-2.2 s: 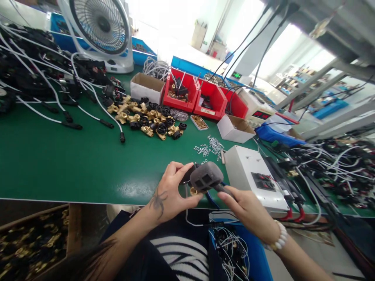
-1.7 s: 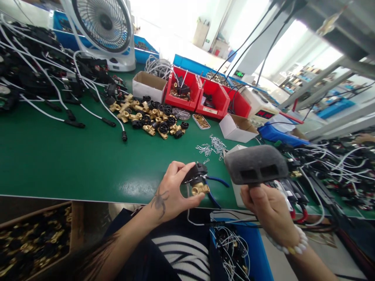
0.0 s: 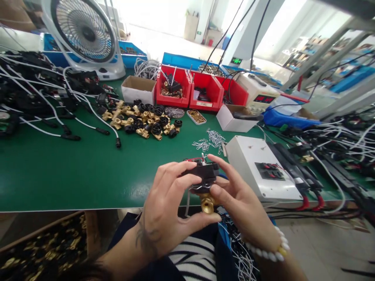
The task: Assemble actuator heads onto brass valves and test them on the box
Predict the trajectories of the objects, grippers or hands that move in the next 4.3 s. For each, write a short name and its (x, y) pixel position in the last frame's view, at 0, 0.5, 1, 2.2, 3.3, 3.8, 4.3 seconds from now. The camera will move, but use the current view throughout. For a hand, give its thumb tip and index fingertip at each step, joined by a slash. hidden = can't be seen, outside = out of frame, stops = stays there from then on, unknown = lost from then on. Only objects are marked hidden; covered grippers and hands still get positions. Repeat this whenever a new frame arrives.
black actuator assembled on brass valve: (202, 181) (208, 184) (202, 182) (203, 192) (205, 188) stops
left hand: (219, 212)/(203, 180) (199, 192)/(202, 194) (200, 176)/(201, 170) (208, 191)/(199, 174) (183, 169)/(204, 170) (177, 167)/(201, 172) (177, 168)/(198, 174)
right hand: (209, 186)/(206, 157) (216, 184)/(214, 161) (221, 172)/(212, 156) (246, 138)/(249, 143) (248, 133)/(251, 145) stops

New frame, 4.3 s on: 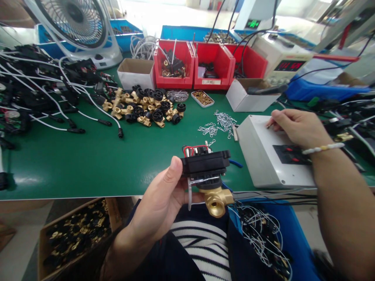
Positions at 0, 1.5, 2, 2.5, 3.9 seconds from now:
black actuator assembled on brass valve: (207, 174) (198, 172) (199, 173) (198, 172) (197, 169)
right hand: (266, 110)/(268, 125) (271, 111)/(267, 123) (267, 112)/(267, 123) (268, 116)/(267, 122) (262, 119)/(266, 123)

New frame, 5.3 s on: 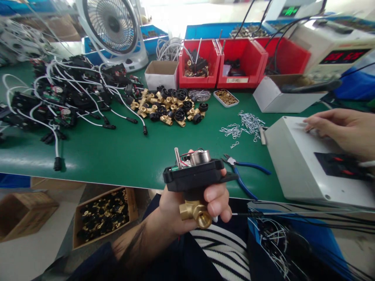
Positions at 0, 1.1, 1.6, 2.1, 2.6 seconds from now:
black actuator assembled on brass valve: (195, 186) (225, 175) (224, 175) (231, 181) (227, 180)
left hand: (209, 165)/(227, 170) (208, 157)/(224, 154) (215, 160)/(218, 156) (215, 164)/(223, 158) (209, 158)/(221, 156)
right hand: (305, 123)/(310, 127) (307, 124)/(306, 126) outside (237, 216)/(238, 185) (252, 223)/(247, 186)

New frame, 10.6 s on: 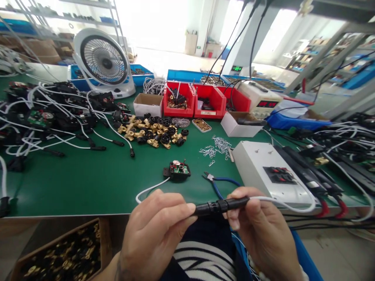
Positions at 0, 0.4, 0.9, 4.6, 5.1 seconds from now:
black actuator head with white cable: (179, 170) (179, 170) (180, 171) (164, 190) (174, 184)
brass valve with round black collar: hidden hidden hidden (123, 148) (152, 177)
white test cable with black connector: (234, 204) (232, 211) (271, 220) stops
left hand: (189, 213)/(193, 211) (191, 218)/(195, 215) (184, 177)/(177, 158) (147, 147)/(119, 136) (187, 187)/(152, 167)
right hand: (252, 199)/(234, 197) (244, 208)/(230, 204) (256, 254)/(254, 264) unknown

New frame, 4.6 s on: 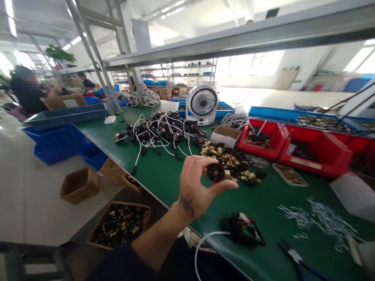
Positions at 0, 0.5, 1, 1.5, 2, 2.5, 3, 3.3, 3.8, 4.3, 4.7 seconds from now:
black actuator head with white cable: (245, 228) (245, 229) (245, 230) (245, 231) (262, 221) (259, 221) (250, 218) (256, 225) (279, 246) (298, 276) (300, 275)
brass valve with round black collar: (217, 173) (235, 208) (266, 257) outside (281, 273) outside outside outside outside outside outside
left hand: (238, 181)/(216, 163) (277, 243)/(237, 199) outside/(268, 237) (245, 246)/(248, 218) (256, 218)/(264, 219) (253, 209)/(258, 199) (236, 197)/(251, 198) (239, 203)/(254, 203) (282, 257)/(272, 215) outside/(311, 255) outside/(297, 235)

